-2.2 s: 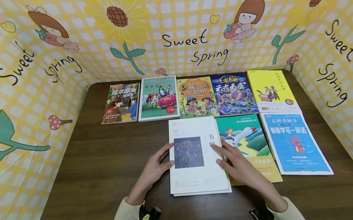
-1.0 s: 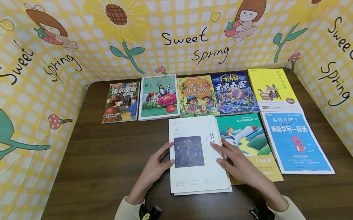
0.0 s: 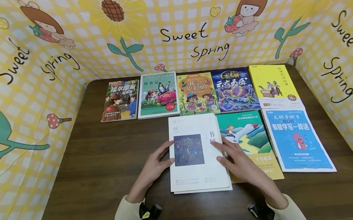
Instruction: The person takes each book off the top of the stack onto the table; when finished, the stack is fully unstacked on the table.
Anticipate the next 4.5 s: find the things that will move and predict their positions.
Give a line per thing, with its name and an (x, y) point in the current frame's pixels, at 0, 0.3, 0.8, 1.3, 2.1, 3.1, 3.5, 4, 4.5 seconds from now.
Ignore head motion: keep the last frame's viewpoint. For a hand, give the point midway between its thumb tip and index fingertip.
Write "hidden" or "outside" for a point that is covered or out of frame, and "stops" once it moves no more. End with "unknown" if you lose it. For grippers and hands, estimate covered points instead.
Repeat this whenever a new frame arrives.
white magazine with dark square picture: (197, 152) (197, 152) (197, 152) (197, 152) hidden (193, 152) (169, 155) (140, 162) (144, 158)

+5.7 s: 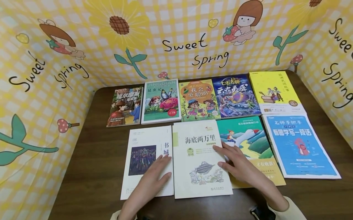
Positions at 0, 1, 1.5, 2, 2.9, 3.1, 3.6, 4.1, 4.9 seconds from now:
cream book with submarine drawing: (202, 158) (202, 158) (192, 158) (155, 158) (90, 162) (86, 164) (95, 164) (103, 162) (103, 164)
left hand: (165, 164) (173, 158) (164, 157) (128, 158) (65, 159) (61, 160) (73, 161) (84, 161) (92, 163)

